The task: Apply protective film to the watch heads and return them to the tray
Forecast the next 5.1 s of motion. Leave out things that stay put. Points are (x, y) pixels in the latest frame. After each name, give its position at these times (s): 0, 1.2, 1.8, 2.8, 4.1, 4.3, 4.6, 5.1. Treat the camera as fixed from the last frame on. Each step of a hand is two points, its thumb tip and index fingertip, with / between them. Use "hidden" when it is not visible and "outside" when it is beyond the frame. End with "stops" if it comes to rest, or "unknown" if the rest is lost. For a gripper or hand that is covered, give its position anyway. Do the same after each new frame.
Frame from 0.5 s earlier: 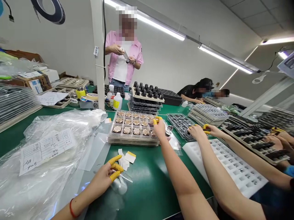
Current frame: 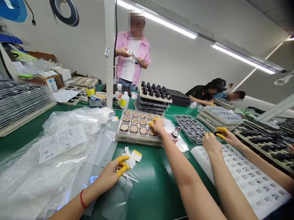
rose gold watch head: (151, 124) (127, 163) (123, 157) (127, 162) stops
small white wiping cloth: (130, 161) (127, 156) (134, 148) (134, 148) (134, 148) (135, 155) (134, 153) (130, 155)
clear protective film sheet: (120, 193) (120, 193) (123, 184) (126, 199) stops
left hand: (128, 165)/(130, 157) (131, 170)/(130, 158) (129, 163)/(126, 150) (133, 169)/(132, 156) (133, 168)/(131, 155) (132, 169)/(130, 155) (131, 167)/(129, 154) (132, 169)/(132, 157)
right hand: (150, 122)/(152, 123) (128, 162)/(125, 163) (132, 158)/(131, 159) (131, 159)/(130, 163) (130, 162)/(128, 161) (133, 161)/(134, 150) (139, 152)/(137, 153) (135, 157)/(132, 156)

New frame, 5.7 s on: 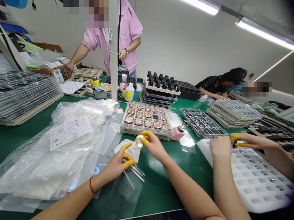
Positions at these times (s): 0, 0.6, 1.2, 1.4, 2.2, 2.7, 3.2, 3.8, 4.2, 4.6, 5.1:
rose gold watch head: (140, 141) (148, 128) (156, 116) stops
rose gold watch head: (147, 115) (148, 115) (130, 154) (133, 157) (129, 155) (121, 144) (125, 147) (127, 149) (128, 151) (130, 154) (127, 149)
clear protective film sheet: (129, 193) (129, 193) (129, 193) (129, 193) (129, 193) (126, 168) (129, 161) (129, 168) (127, 172) (129, 176) (128, 172)
left hand: (136, 160)/(132, 143) (134, 158)/(133, 146) (133, 155)/(134, 146) (137, 165)/(139, 148) (136, 163)/(136, 150) (128, 146)/(122, 137) (130, 153)/(128, 140) (131, 157)/(130, 142) (131, 157)/(130, 143) (134, 160)/(134, 146) (132, 156)/(130, 143)
right hand: (140, 138)/(140, 133) (149, 114)/(150, 114) (132, 154)/(130, 140) (133, 153)/(131, 142) (132, 156)/(129, 158) (135, 157)/(133, 146) (139, 150)/(137, 150) (138, 155)/(137, 157) (138, 156)/(137, 157) (138, 149)/(138, 151) (139, 156)/(137, 157)

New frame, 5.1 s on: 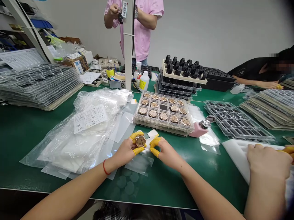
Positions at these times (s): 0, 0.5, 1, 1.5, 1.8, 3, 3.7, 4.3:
rose gold watch head: (141, 141) (144, 146) (144, 148) (144, 148) (143, 146) (143, 146) (143, 148) (144, 145)
small white wiping cloth: (148, 145) (148, 145) (148, 145) (148, 145) (153, 142) (147, 146) (148, 145) hidden
clear protective film sheet: (141, 163) (140, 172) stops
left hand: (145, 148)/(144, 135) (149, 155)/(149, 140) (148, 155)/(149, 141) (149, 155)/(148, 140) (149, 154)/(148, 139) (149, 153)/(149, 141) (149, 155)/(151, 143) (149, 153)/(148, 137)
right hand: (152, 149)/(151, 150) (147, 146)/(146, 148) (147, 145)/(146, 148) (154, 139)/(151, 132) (153, 140)/(152, 133) (146, 150)/(143, 150) (150, 146)/(147, 147) (147, 143)/(144, 134)

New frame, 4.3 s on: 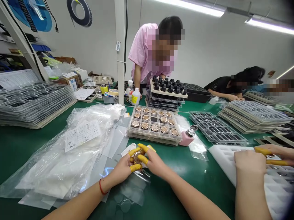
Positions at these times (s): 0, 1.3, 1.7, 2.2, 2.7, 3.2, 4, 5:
rose gold watch head: (137, 158) (154, 119) stops
rose gold watch head: (146, 118) (134, 159) (137, 157) (135, 163) (135, 154) (133, 152) (138, 158) (136, 157)
small white wiping cloth: hidden (143, 163) (145, 153) (136, 161) (138, 159) (140, 157) hidden (145, 150)
clear protective film sheet: (135, 188) (135, 188) (135, 188) (135, 188) (136, 177) (135, 182) stops
left hand: (143, 165)/(142, 149) (141, 167)/(141, 152) (141, 165)/(141, 152) (143, 168)/(143, 157) (139, 161)/(138, 149) (138, 155)/(136, 146) (142, 166)/(142, 153) (141, 163)/(139, 150)
right hand: (141, 155)/(137, 147) (139, 153)/(137, 151) (145, 156)/(145, 157) (139, 164)/(136, 165) (142, 159)/(141, 160) (139, 165)/(138, 168) (141, 159)/(144, 162) (148, 151)/(148, 152)

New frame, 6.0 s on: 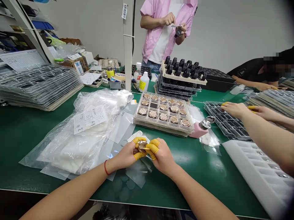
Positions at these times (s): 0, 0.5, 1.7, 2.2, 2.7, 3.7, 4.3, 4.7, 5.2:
rose gold watch head: (142, 147) (142, 146) (154, 104) stops
rose gold watch head: (145, 103) (145, 103) (145, 103) (143, 104) (141, 145) (136, 137) (135, 135) (137, 139) (142, 143)
small white wiping cloth: (147, 149) (147, 146) (143, 141) (143, 141) (147, 141) (146, 138) stops
clear protective film sheet: (139, 173) (139, 173) (139, 173) (139, 173) (139, 173) (139, 173) (140, 153) (141, 156) (142, 165)
left hand: (148, 154)/(149, 143) (149, 155)/(149, 144) (144, 148)/(144, 136) (142, 144)/(140, 132) (146, 154)/(146, 139) (143, 142)/(139, 130) (140, 142)/(137, 128) (141, 145)/(141, 133) (145, 151)/(146, 137)
right hand: (149, 151)/(146, 151) (151, 149)/(147, 149) (154, 100)/(152, 101) (142, 107)/(143, 104) (146, 137)/(145, 135) (149, 140)/(147, 136) (148, 144)/(146, 138) (152, 147)/(151, 148) (146, 143)/(143, 145)

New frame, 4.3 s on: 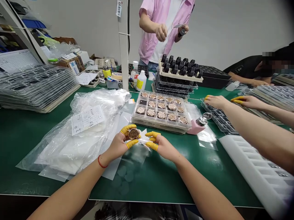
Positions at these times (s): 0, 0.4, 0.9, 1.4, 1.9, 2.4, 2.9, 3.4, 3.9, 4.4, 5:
rose gold watch head: (134, 134) (136, 138) (140, 142) (140, 143) (139, 141) (138, 142) (139, 140) (140, 142) (137, 140) (139, 146) (139, 148)
small white wiping cloth: (144, 138) (144, 138) (144, 138) (144, 138) (154, 137) (143, 140) (145, 143) (147, 137) (143, 136) (139, 136) (139, 136)
clear protective film sheet: (139, 151) (140, 154) (141, 163) stops
left hand: (138, 141)/(135, 127) (140, 143)/(139, 131) (144, 149)/(145, 136) (146, 150)/(145, 136) (144, 148)/(142, 134) (146, 149)/(145, 137) (145, 147)/(142, 134) (146, 150)/(145, 136) (144, 146)/(143, 132) (143, 157)/(149, 141) (143, 161)/(149, 146)
right hand: (146, 142)/(145, 137) (150, 144)/(150, 146) (145, 141)/(142, 143) (143, 142)/(143, 145) (156, 140)/(158, 137) (145, 144)/(142, 143) (146, 144)/(144, 145) (148, 136)/(146, 135) (138, 138)/(136, 133) (142, 148)/(141, 149) (141, 153)/(139, 153)

